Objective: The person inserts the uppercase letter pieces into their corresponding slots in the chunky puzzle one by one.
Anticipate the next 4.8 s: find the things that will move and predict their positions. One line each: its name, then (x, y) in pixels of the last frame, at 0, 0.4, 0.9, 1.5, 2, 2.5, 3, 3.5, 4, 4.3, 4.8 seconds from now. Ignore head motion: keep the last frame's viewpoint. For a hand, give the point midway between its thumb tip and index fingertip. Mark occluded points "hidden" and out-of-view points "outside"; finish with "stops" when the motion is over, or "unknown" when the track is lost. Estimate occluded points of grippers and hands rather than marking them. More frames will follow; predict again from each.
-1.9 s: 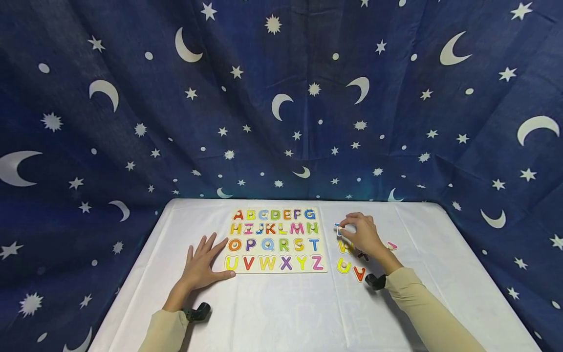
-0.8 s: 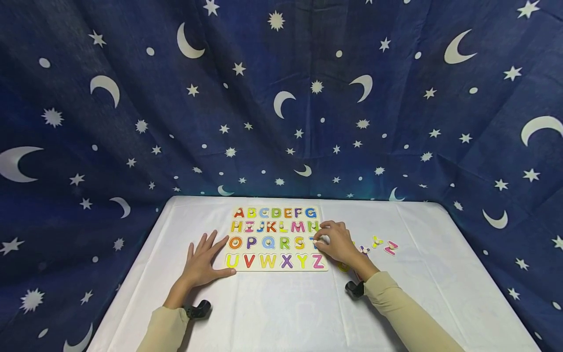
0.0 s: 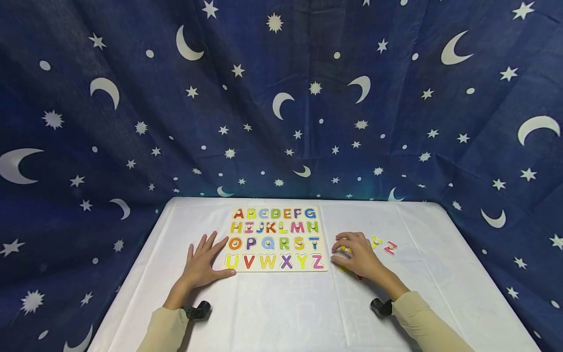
yellow letter U piece: (343, 265) (344, 264) (343, 264) (284, 242) (239, 253) (232, 261) stops
right hand: (334, 258) (347, 267) (346, 266) (285, 245) (240, 257) (231, 263) (231, 262) (267, 248) (330, 254) (354, 267) (363, 273)

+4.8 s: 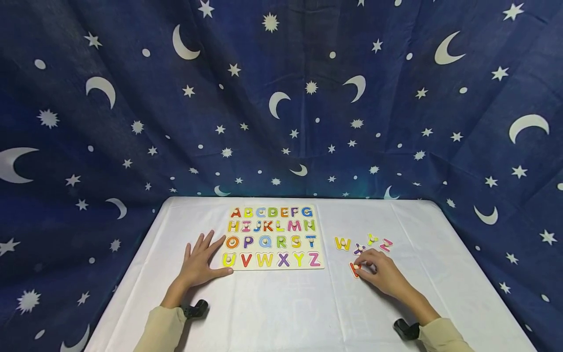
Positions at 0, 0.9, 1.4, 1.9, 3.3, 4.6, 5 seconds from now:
red letter V piece: (355, 269) (337, 260) (280, 253) (246, 259) stops
yellow letter W piece: (343, 243) (343, 243) (343, 243) (343, 243) (343, 243) (343, 243) (319, 237)
right hand: (359, 271) (340, 262) (282, 253) (248, 259) (292, 241) (345, 246) (322, 239)

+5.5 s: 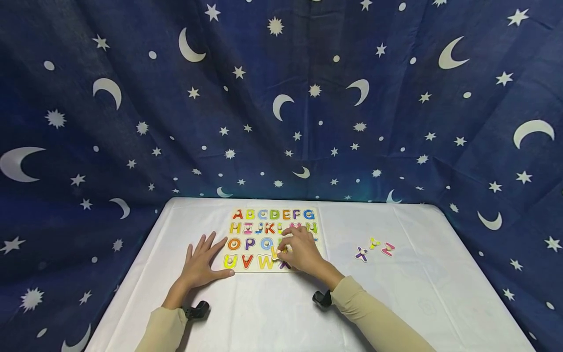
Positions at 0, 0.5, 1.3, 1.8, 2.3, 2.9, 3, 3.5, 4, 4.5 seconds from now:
yellow letter W piece: (278, 253) (267, 259) stops
purple letter X piece: (362, 254) (362, 254) (362, 254) (362, 254) (362, 253) (362, 253) (362, 253) (336, 250) (294, 259) (285, 260)
right hand: (280, 256) (267, 264) (278, 254) (334, 249) (364, 254) (366, 255) (366, 255) (340, 251) (298, 260) (286, 263)

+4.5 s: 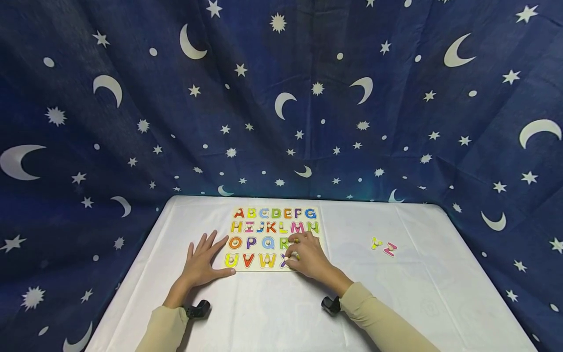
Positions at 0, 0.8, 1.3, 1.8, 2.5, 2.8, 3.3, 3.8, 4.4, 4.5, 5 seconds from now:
yellow letter Y piece: (376, 243) (376, 243) (376, 243) (377, 241) (365, 237) (337, 243) (309, 254) (302, 260) stops
right hand: (288, 263) (304, 253) (367, 240) (380, 244) (368, 241) (342, 244) (313, 257) (305, 264) (305, 264) (305, 264) (340, 247)

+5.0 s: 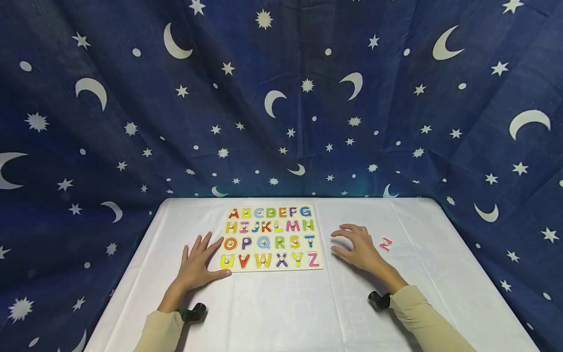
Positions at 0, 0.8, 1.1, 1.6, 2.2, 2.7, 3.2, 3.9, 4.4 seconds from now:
pink letter Z piece: (386, 244) (386, 244) (385, 244) (385, 244) (354, 238) (319, 249) (313, 260) stops
right hand: (335, 244) (389, 246) (390, 247) (390, 246) (358, 240) (324, 251) (315, 263) (315, 263) unknown

